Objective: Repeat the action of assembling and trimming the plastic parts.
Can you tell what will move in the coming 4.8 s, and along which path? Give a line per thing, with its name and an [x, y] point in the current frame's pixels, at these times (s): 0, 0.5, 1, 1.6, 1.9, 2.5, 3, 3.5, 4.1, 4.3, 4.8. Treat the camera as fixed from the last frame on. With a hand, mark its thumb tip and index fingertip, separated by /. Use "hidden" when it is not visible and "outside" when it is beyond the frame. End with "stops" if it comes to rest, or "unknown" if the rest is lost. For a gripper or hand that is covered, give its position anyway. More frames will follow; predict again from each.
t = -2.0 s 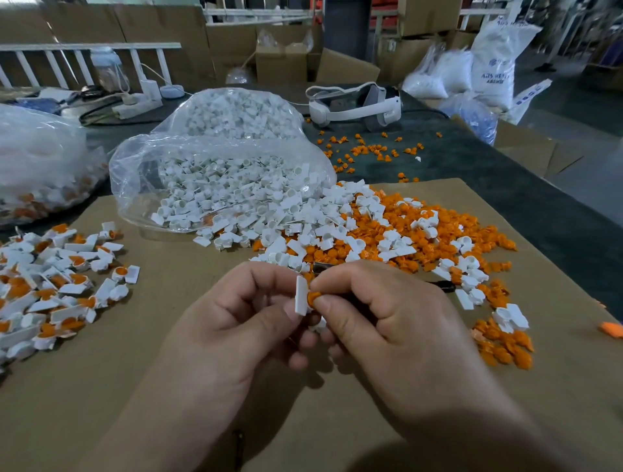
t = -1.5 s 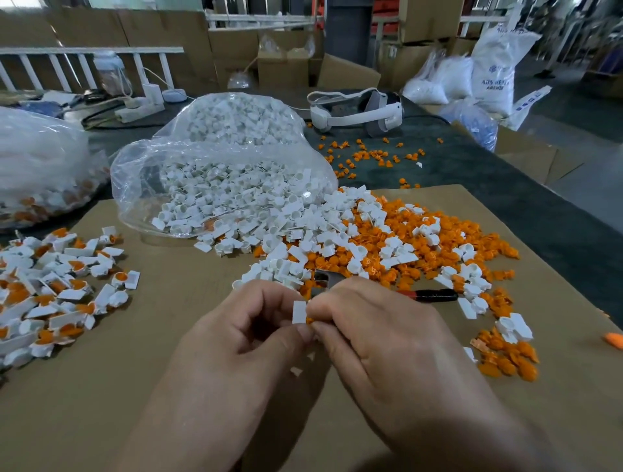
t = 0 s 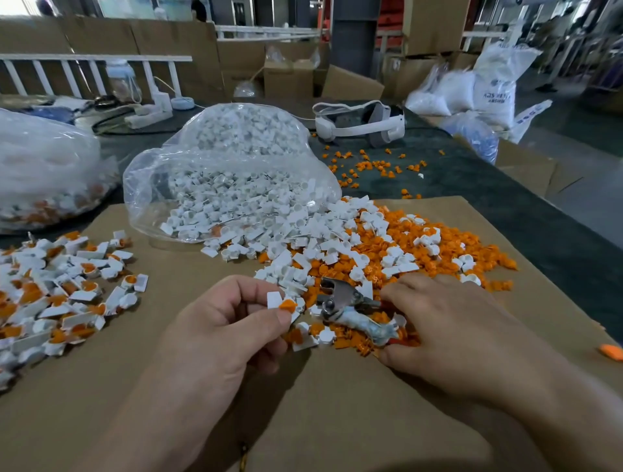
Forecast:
red-and-black-handled cutting pliers: [362, 315] [365, 279] [339, 303] [335, 316] [333, 314] [334, 315] [340, 325] [338, 324] [345, 319] [337, 308] [354, 318]
white plastic clip: [275, 301] [275, 296] [266, 287] [264, 288] [260, 284] [267, 289] [278, 297] [274, 292] [286, 309] [301, 311] [310, 332]
orange plastic insert: [287, 306] [287, 301] [281, 293] [278, 295] [274, 289] [280, 296] [290, 307] [285, 303] [297, 316] [314, 316] [322, 336]
left hand: [288, 313]/[290, 302] [294, 316]/[291, 297] [281, 311]/[283, 284] [302, 306]/[282, 282] [270, 308]/[277, 283] [294, 308]/[280, 284] [278, 320]/[289, 291] [280, 316]/[285, 293] [298, 326]/[281, 328] [317, 343]/[296, 302] [330, 356]/[314, 323]
right hand: [366, 338]/[367, 289] [373, 303]/[377, 283] [360, 341]/[334, 292] [363, 346]/[331, 303] [364, 347]/[331, 303] [360, 344]/[334, 310] [352, 344]/[333, 327] [343, 347]/[354, 349] [334, 341]/[342, 293] [331, 322]/[337, 298] [332, 349]/[321, 341]

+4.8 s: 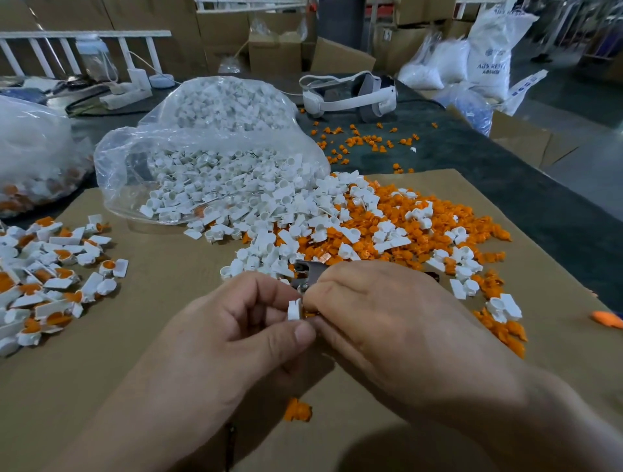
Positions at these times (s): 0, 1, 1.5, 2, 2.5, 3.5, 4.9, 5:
white plastic clip: [294, 309] [297, 303] [217, 267] hidden hidden hidden hidden hidden
orange plastic insert: [309, 313] [312, 301] [220, 255] hidden hidden hidden hidden hidden
white plastic clip: hidden hidden hidden hidden hidden [309, 299] [276, 286] [277, 287]
orange plastic insert: [298, 411] [298, 411] [290, 396] [282, 381] [274, 367] hidden [297, 289] [293, 294]
left hand: [313, 333]/[299, 301] [311, 343]/[306, 271] [212, 246]/[217, 275] [190, 238]/[179, 215] [238, 281]/[240, 272] [304, 305]/[315, 280] [324, 319]/[286, 274] [315, 314]/[287, 276]
right hand: [319, 326]/[309, 319] [304, 303]/[302, 314] unknown

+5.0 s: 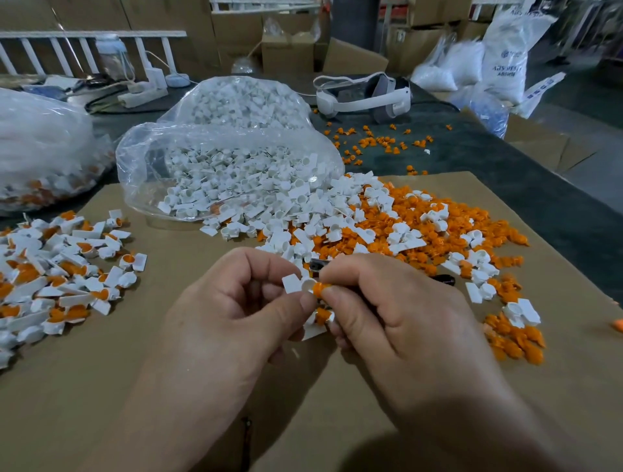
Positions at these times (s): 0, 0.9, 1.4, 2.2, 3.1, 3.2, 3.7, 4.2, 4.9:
red-and-black-handled cutting pliers: [320, 266] [320, 266] [344, 284] [364, 236] [337, 282] [338, 281] [341, 293] [341, 296] [341, 286]
white plastic clip: [297, 284] [305, 292] [292, 286] [271, 269] [253, 257] [253, 258] [270, 271] [267, 265] [285, 293]
orange plastic insert: [319, 290] [316, 298] [305, 288] [282, 270] [265, 260] [265, 262] [280, 278] [276, 273] [296, 299]
left hand: [334, 312]/[307, 273] [326, 323]/[323, 299] [341, 327]/[311, 279] [294, 296]/[289, 263] [281, 279]/[267, 247] [286, 282]/[266, 248] [269, 293]/[276, 260] [263, 284]/[269, 252] [289, 310]/[284, 311]
right hand: [324, 291]/[309, 291] [311, 296]/[296, 301] [361, 296]/[353, 227] [379, 265]/[388, 275] [356, 313]/[341, 273] [357, 313]/[339, 271] [363, 318]/[342, 287] [348, 315]/[387, 319] [347, 303]/[356, 262]

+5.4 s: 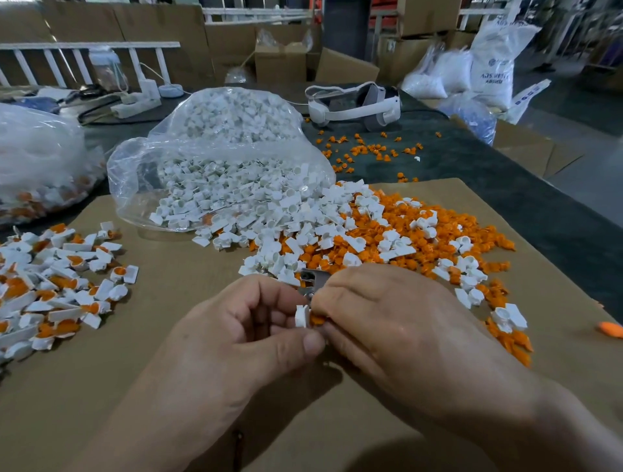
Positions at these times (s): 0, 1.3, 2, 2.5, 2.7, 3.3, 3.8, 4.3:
white plastic clip: [302, 316] [307, 313] [296, 300] hidden hidden hidden hidden hidden
orange plastic insert: [317, 319] [321, 309] [312, 297] hidden hidden hidden hidden hidden
white plastic clip: hidden hidden hidden hidden hidden [276, 321] [272, 319] [265, 333]
orange plastic insert: hidden hidden hidden hidden hidden hidden [276, 353] [291, 337]
left hand: [329, 361]/[309, 311] [327, 338]/[325, 292] [327, 339]/[302, 277] [110, 235]/[157, 255] [274, 304]/[266, 278] [286, 331]/[294, 299] [264, 290]/[252, 303] [281, 317]/[266, 343]
right hand: [322, 318]/[316, 315] [317, 304]/[310, 317] [315, 305]/[304, 300] [290, 357]/[287, 308] [303, 343]/[297, 313] [305, 344]/[282, 327] [272, 356]/[247, 321] [296, 373]/[294, 369]

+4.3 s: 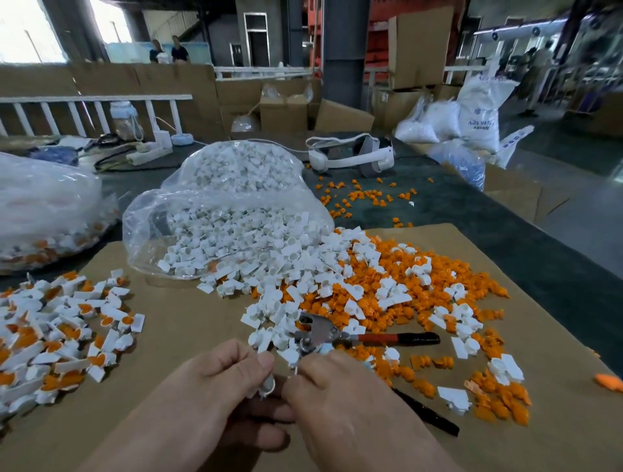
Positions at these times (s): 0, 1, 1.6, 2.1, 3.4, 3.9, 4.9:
red-and-black-handled cutting pliers: [346, 341] [346, 341] [346, 341] [346, 341] [336, 350] [345, 348] [328, 348]
white plastic clip: [265, 385] [273, 354] [296, 353] [295, 353] [267, 334] [255, 331] [246, 321]
orange plastic insert: [290, 390] [323, 355] [310, 350] [305, 362] [282, 340] [268, 336] [262, 326]
left hand: [281, 369]/[266, 396] [282, 338]/[287, 364] [293, 352]/[294, 361] [312, 366]/[298, 346] [286, 351]/[278, 340] [267, 357]/[269, 331] [259, 342]/[265, 323]
right hand: [295, 426]/[293, 422] [319, 338]/[305, 324] [318, 344]/[309, 344] [306, 367]/[303, 371] [346, 382]/[343, 314] [356, 365]/[357, 335] [348, 380]/[328, 343]

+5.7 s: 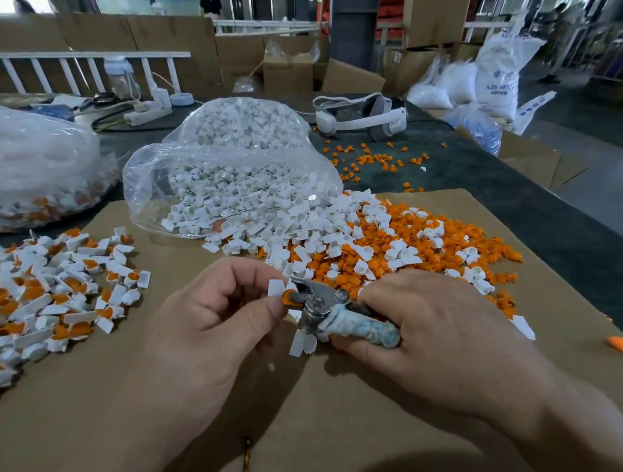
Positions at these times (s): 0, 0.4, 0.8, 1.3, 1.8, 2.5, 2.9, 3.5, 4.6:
red-and-black-handled cutting pliers: [346, 315] [344, 316] [344, 305] [344, 301] [331, 289] stops
white plastic clip: [276, 288] [275, 286] [262, 277] [294, 304] [313, 327] [320, 328] [302, 307] hidden hidden
orange plastic insert: [289, 298] [288, 296] [277, 283] [306, 309] [325, 331] [334, 322] [317, 306] hidden hidden
left hand: [301, 315]/[289, 295] [279, 309]/[288, 294] [263, 286]/[268, 279] [312, 313]/[295, 315] [333, 363]/[325, 320] [340, 357]/[340, 306] [340, 356]/[313, 290] [175, 238]/[185, 247] [265, 320]/[297, 296]
right hand: [335, 337]/[368, 332] [340, 338]/[369, 334] [330, 332]/[362, 318] [335, 311]/[348, 288] [331, 338]/[325, 336] [329, 322]/[327, 338] [329, 321]/[326, 314] [276, 442]/[246, 404] [329, 307]/[311, 297]

